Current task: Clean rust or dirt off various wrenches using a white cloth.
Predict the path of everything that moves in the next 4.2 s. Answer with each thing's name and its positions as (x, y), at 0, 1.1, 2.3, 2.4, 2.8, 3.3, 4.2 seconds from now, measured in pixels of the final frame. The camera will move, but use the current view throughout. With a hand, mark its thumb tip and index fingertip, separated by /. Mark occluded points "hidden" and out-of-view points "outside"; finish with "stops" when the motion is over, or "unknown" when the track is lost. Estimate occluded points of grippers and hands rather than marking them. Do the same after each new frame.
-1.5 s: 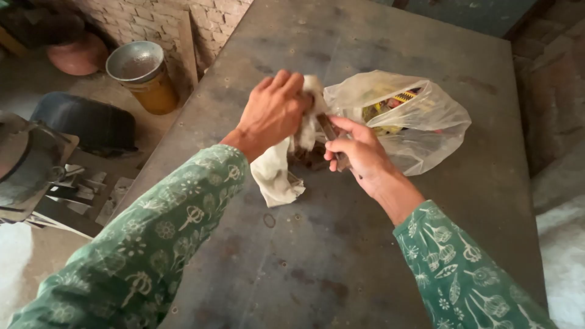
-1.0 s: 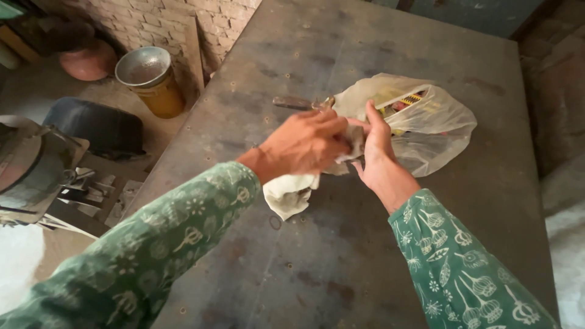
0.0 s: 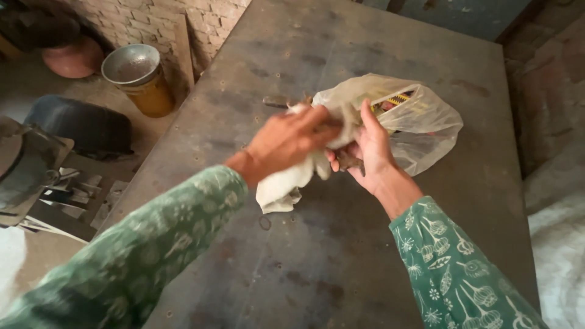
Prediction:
white cloth rag: (297, 164) (276, 173) (296, 134) stops
small rusty wrench: (346, 159) (323, 144) (407, 104) (412, 104) (398, 96) hidden hidden
translucent plastic bag of tools: (395, 122) (395, 122) (409, 114) (413, 111) (424, 112) (422, 116) (411, 92)
left hand: (322, 146)/(341, 131) (320, 116)/(305, 127) (391, 100)/(389, 85) (393, 100)/(391, 88) (379, 94)/(386, 84) (414, 91)/(419, 76) (401, 65)/(408, 62)
right hand: (370, 99)/(322, 122) (333, 140)/(327, 138) (446, 117)/(463, 101) (453, 114)/(478, 104) (422, 131)/(483, 110) (446, 141)/(479, 105) (424, 118)/(437, 102)

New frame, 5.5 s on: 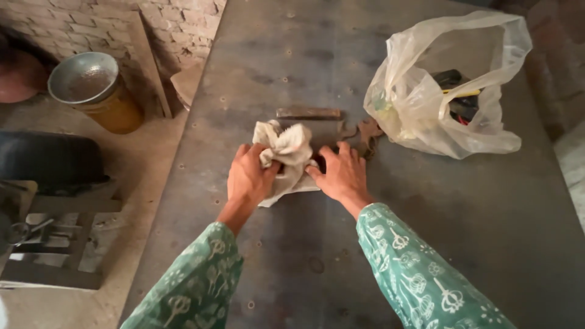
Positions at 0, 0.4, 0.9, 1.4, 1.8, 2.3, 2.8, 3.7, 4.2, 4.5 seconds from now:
white cloth rag: (285, 160) (245, 156) (262, 171) (263, 170) (265, 150) (261, 159) (231, 152) (285, 159) (292, 162) (297, 166)
rusty double open-ended wrench: (336, 146) (326, 159) (320, 163) (305, 166) (302, 184) (296, 185) (297, 183) (304, 200) (308, 203) (310, 202)
small red string loop: hidden (312, 166) (315, 165) (306, 169) (298, 171) (288, 175) (294, 186) (294, 194) hidden hidden
left hand: (275, 163)/(266, 149) (233, 145)/(231, 148) (249, 164)/(241, 163) (243, 159)/(233, 163) (263, 142)/(256, 133) (260, 142)/(249, 133) (236, 155)/(218, 133) (281, 179)/(285, 163) (289, 186)/(294, 169) (290, 197)/(297, 173)
right hand: (308, 168)/(320, 152) (316, 167)/(324, 163) (317, 173)/(330, 153) (308, 167)/(313, 159) (292, 161)/(290, 155) (296, 167)/(287, 163) (308, 162)/(291, 170) (322, 156)/(292, 178) (327, 156)/(294, 177) (330, 155)/(296, 177)

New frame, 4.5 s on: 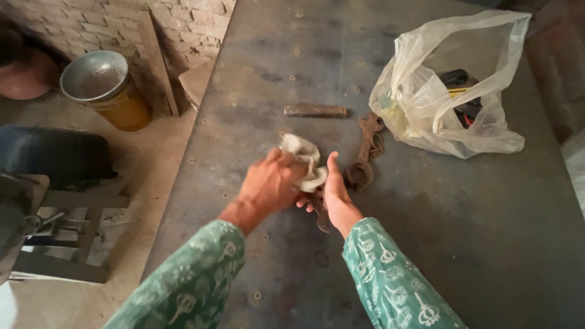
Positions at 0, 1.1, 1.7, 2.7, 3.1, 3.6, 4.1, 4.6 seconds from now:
white cloth rag: (303, 161) (280, 154) (294, 172) (295, 181) (294, 189) (290, 175) (297, 179) (269, 171)
rusty double open-ended wrench: (314, 199) (313, 199) (315, 203) (311, 200) (314, 202) (304, 204) (310, 206) (300, 194)
left hand: (295, 193)/(302, 169) (281, 190)/(299, 179) (274, 193)/(297, 182) (282, 213)/(304, 211) (286, 225)/(308, 224) (266, 193)/(295, 182) (277, 198)/(303, 183) (271, 178)/(288, 158)
right hand: (336, 153)/(302, 174) (335, 154)/(300, 172) (334, 153)/(299, 172) (331, 152)/(296, 173) (332, 151)/(296, 174) (333, 152)/(292, 174) (330, 152)/(296, 173) (302, 167)/(288, 180)

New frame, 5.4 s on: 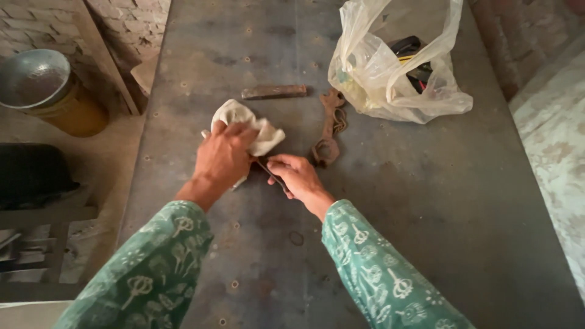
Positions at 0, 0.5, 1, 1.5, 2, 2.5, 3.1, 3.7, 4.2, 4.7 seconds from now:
white cloth rag: (245, 131) (241, 131) (251, 132) (268, 141) (265, 151) (245, 141) (251, 148) (211, 131) (235, 132) (222, 153)
rusty double open-ended wrench: (267, 170) (266, 171) (268, 172) (272, 173) (264, 167) (268, 166) (263, 167) (262, 161) (264, 164) (256, 162)
small red string loop: hidden (250, 162) (260, 168) (260, 172) hidden hidden hidden (239, 160) (243, 160) (247, 161)
left hand: (249, 154)/(254, 129) (242, 151)/(240, 131) (238, 139)/(243, 120) (254, 153)/(262, 139) (250, 172)/(270, 161) (239, 168)/(255, 144) (241, 180)/(264, 155) (215, 151)/(228, 130) (232, 165)/(250, 139) (221, 145)/(213, 125)
right hand: (271, 164)/(267, 163) (276, 164)/(267, 166) (273, 165)/(264, 168) (276, 165)/(270, 172) (280, 168)/(278, 179) (280, 164)/(271, 168) (278, 164)/(271, 169) (277, 164)/(268, 166) (278, 163)/(269, 166) (264, 171)/(265, 161)

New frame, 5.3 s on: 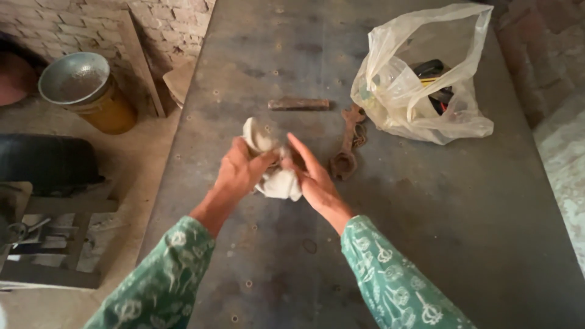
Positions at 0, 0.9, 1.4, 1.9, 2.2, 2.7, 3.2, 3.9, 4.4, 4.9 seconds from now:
white cloth rag: (272, 166) (283, 162) (274, 156) (311, 185) (266, 174) (307, 171) (314, 187) (306, 191) (272, 159) (264, 162)
rusty double open-ended wrench: (285, 163) (274, 171) (268, 175) (267, 173) (269, 174) (272, 176) (273, 176) (273, 178) (276, 177) (279, 175)
small red string loop: hidden hidden hidden hidden hidden hidden hidden hidden (277, 217) (281, 198)
left hand: (274, 150)/(258, 145) (255, 168)/(260, 163) (258, 173)/(256, 169) (257, 171)/(255, 167) (250, 169)/(253, 172) (258, 171)/(254, 171) (259, 171)/(258, 170) (259, 174)/(258, 174) (269, 170)/(271, 130) (259, 176)/(272, 158)
right hand: (285, 169)/(287, 141) (290, 177)/(274, 165) (287, 170)/(270, 158) (319, 184)/(306, 177) (279, 182)/(263, 162) (323, 183)/(315, 163) (326, 195)/(310, 182) (317, 193)/(305, 183) (281, 154)/(287, 139) (295, 184)/(293, 177)

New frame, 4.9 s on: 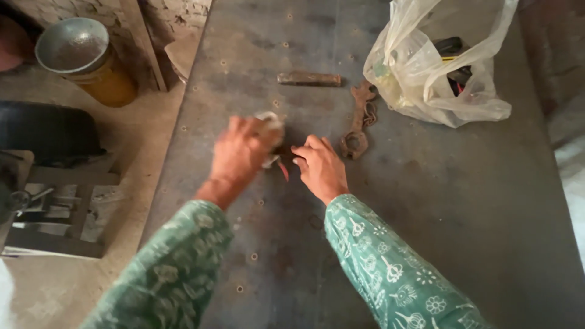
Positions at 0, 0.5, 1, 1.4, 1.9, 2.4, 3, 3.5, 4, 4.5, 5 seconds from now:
white cloth rag: (267, 135) (284, 159) (283, 144) (216, 132) (271, 145) (294, 146) (260, 152) (224, 131) (221, 132) (164, 99) (242, 130)
rusty double open-ended wrench: (282, 150) (276, 149) (282, 155) (266, 150) (269, 152) (265, 151) (277, 158) (266, 149) (264, 142) (258, 128) (236, 121)
small red string loop: (283, 171) (312, 203) (307, 209) (307, 209) (307, 209) (307, 209) (307, 209) (307, 209) (307, 209) (307, 209) hidden
left hand: (262, 149)/(275, 132) (278, 161)/(297, 144) (278, 153)/(287, 142) (215, 133)/(221, 108) (271, 152)/(279, 126) (298, 163)/(304, 137) (255, 160)/(265, 141) (212, 122)/(201, 104) (208, 121)/(206, 116) (158, 105)/(144, 93) (243, 122)/(240, 112)
right hand: (297, 160)/(295, 152) (298, 160)/(297, 154) (301, 162)/(299, 155) (294, 161)/(291, 151) (293, 163)/(295, 153) (301, 157)/(309, 123) (298, 163)/(307, 118) (289, 157)/(287, 148) (298, 146)/(295, 140) (285, 145)/(283, 142) (254, 138)/(252, 141)

